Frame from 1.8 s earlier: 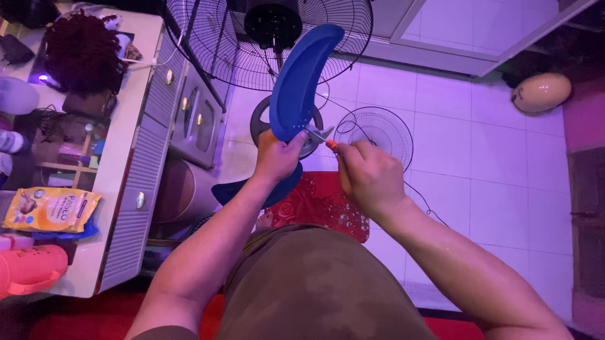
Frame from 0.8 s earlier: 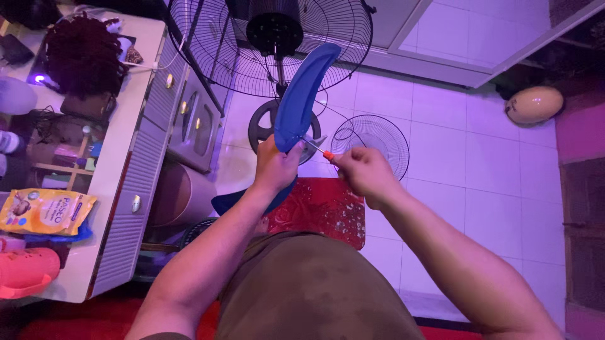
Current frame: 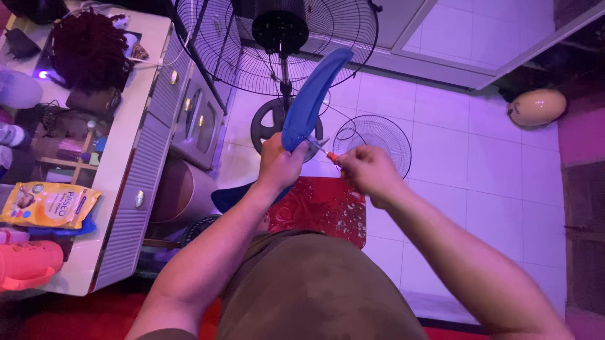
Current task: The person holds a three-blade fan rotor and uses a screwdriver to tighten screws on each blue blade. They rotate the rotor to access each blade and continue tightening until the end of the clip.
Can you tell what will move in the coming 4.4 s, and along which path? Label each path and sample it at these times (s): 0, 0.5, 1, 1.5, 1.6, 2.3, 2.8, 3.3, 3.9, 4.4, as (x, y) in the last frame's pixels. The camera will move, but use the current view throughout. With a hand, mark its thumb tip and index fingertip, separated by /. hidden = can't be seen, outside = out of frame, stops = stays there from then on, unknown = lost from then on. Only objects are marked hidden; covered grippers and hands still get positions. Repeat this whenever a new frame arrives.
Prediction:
right hand: (338, 156)/(341, 167) (340, 161)/(345, 156) (341, 153)/(341, 162) (340, 160)/(342, 150) (342, 163)/(344, 158) (338, 159)/(345, 152) (332, 155)/(337, 154) (333, 159)/(338, 153) (331, 155)/(337, 156) (331, 153)/(333, 164)

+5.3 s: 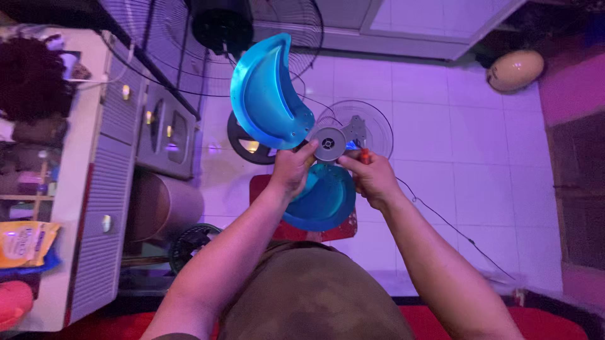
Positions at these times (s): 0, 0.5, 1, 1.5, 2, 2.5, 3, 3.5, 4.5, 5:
orange-handled screwdriver: (365, 156) (362, 161) (363, 167) (351, 144) (349, 148) (372, 143) (426, 118) (447, 86) (332, 78) (369, 79)
fan rotor with grey hub and blue blades: (327, 144) (318, 156) (314, 157) (303, 166) (300, 155) (302, 147) (334, 129) (325, 125) (244, 123) (281, 93)
blue crescent fan blade: (352, 145) (352, 145) (352, 145) (352, 145) (332, 144) (345, 131) (381, 111) (382, 81) (288, 69) (346, 97)
left hand: (314, 143)/(314, 132) (316, 156)/(317, 152) (319, 155)/(314, 158) (305, 162)/(302, 169) (303, 152)/(299, 159) (303, 143)/(302, 149) (337, 132)/(336, 126) (330, 128)/(333, 121) (262, 109)/(259, 96) (294, 104)/(278, 88)
right hand: (341, 159)/(342, 160) (352, 164)/(349, 168) (351, 165)/(355, 167) (342, 148)/(349, 145) (345, 153)/(353, 150) (363, 143)/(365, 143) (409, 119)/(409, 118) (424, 89)/(424, 87) (312, 75)/(315, 78) (358, 84)/(349, 93)

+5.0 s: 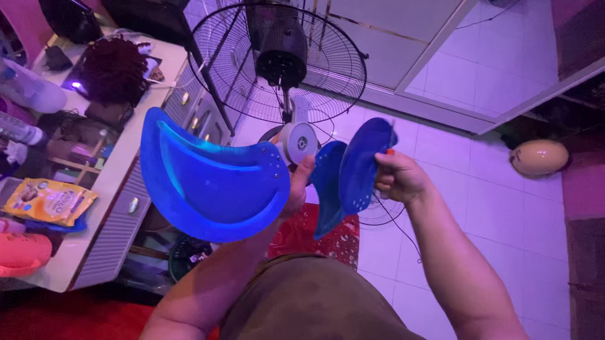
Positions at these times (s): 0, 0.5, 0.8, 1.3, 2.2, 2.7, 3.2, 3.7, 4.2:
orange-handled screwdriver: (390, 151) (394, 154) (401, 161) (422, 155) (356, 110) (354, 116) (362, 120) stops
fan rotor with grey hub and blue blades: (301, 144) (320, 154) (312, 173) (287, 181) (309, 203) (305, 207) (305, 210) stops
blue crescent fan blade: (364, 162) (362, 170) (360, 178) (373, 170) (295, 119) (289, 121) (295, 121) stops
left hand: (310, 157)/(298, 138) (291, 173)/(296, 136) (296, 160)/(315, 146) (285, 175)/(298, 168) (299, 199)/(312, 190) (304, 188)/(319, 182) (307, 196)/(319, 181) (309, 198)/(325, 179) (306, 192)/(325, 182)
right hand: (378, 153)/(368, 160) (379, 160)/(378, 164) (381, 169)/(387, 174) (397, 161)/(402, 165) (326, 119)/(328, 116) (324, 121)/(327, 117) (330, 121)/(336, 123) (330, 120)/(337, 121) (329, 121)/(332, 121)

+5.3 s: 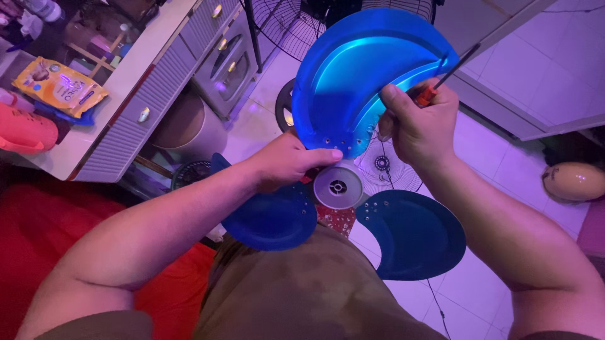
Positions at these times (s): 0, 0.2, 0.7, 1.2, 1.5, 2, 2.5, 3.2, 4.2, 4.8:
orange-handled screwdriver: (428, 93) (417, 89) (380, 114) (302, 84) (256, 59) (147, 25) (134, 28) (131, 25) (279, 86) (367, 111)
fan rotor with grey hub and blue blades: (337, 187) (335, 182) (334, 173) (278, 148) (204, 134) (176, 149) (172, 147) (172, 151) (257, 119) (336, 139)
blue crescent fan blade: (361, 74) (357, 71) (339, 64) (261, 52) (176, 62) (145, 106) (144, 109) (145, 112) (246, 44) (346, 63)
left hand: (338, 153)/(347, 149) (336, 149)/(343, 146) (330, 143)/(338, 138) (268, 120)/(275, 114) (192, 112)/(195, 102) (164, 136)/(165, 131) (160, 135)/(160, 130) (160, 138)/(162, 134) (251, 98)/(253, 97) (338, 118)/(337, 119)
right hand: (390, 89)/(393, 96) (385, 92)/(387, 96) (351, 131)/(362, 136) (282, 104)/(295, 107) (244, 78)/(248, 82) (146, 36)/(145, 30) (136, 28)/(125, 25) (134, 30)/(133, 25) (265, 88)/(261, 77) (352, 109)/(353, 100)

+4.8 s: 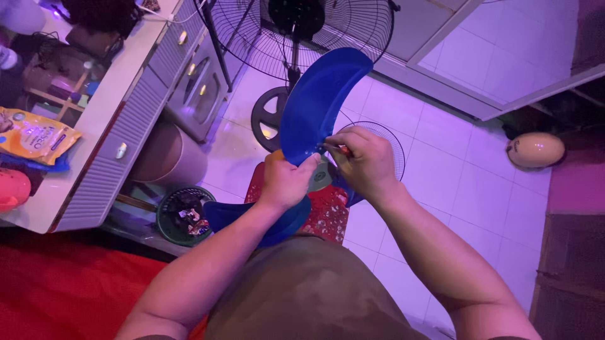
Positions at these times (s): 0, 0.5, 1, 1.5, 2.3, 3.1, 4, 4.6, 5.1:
orange-handled screwdriver: (344, 150) (348, 147) (348, 147) (348, 149) (344, 151) (345, 151) (358, 159) (355, 152) (351, 156)
fan rotor with grey hub and blue blades: (319, 176) (322, 172) (321, 168) (322, 169) (321, 168) (321, 170) (316, 156) (316, 155) (313, 148)
blue crescent fan blade: (317, 102) (326, 97) (333, 96) (330, 95) (335, 105) (334, 102) (307, 78) (314, 82) (341, 100)
left hand: (317, 156)/(317, 156) (323, 151)/(321, 149) (325, 149)/(326, 146) (323, 150)/(322, 148) (324, 153)/(323, 149) (324, 153)/(326, 147) (311, 137)/(309, 139) (314, 138)/(312, 138) (314, 137)/(318, 127)
right hand: (330, 149)/(330, 142) (338, 143)/(338, 134) (336, 141)/(341, 137) (333, 140)/(338, 134) (335, 146)/(341, 148) (336, 143)/(342, 142) (363, 173)/(367, 151) (359, 166)/(362, 148) (358, 170)/(360, 153)

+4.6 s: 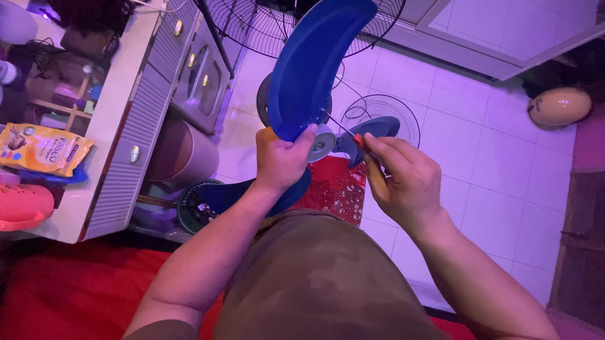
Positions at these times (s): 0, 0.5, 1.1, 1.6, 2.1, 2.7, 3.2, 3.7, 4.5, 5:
orange-handled screwdriver: (359, 140) (355, 143) (349, 145) (342, 147) (344, 152) (343, 141) (343, 142) (347, 143) (344, 138) (344, 144)
fan rotor with grey hub and blue blades: (319, 144) (315, 137) (314, 147) (308, 150) (312, 155) (312, 148) (309, 148) (313, 150) stops
blue crescent fan blade: (310, 64) (341, 83) (332, 91) (329, 97) (327, 97) (321, 85) (319, 87) (326, 90) (317, 86) (322, 91)
left hand: (314, 127)/(313, 126) (315, 126)/(318, 115) (314, 134)/(313, 128) (309, 139)/(310, 132) stops
right hand: (365, 153)/(366, 135) (364, 158)/(365, 139) (353, 151)/(361, 143) (346, 153)/(349, 151) (344, 159)/(352, 141) (353, 160)/(352, 146) (352, 148)/(356, 144) (356, 158)/(360, 150) (361, 158)/(355, 138) (352, 155)/(354, 144)

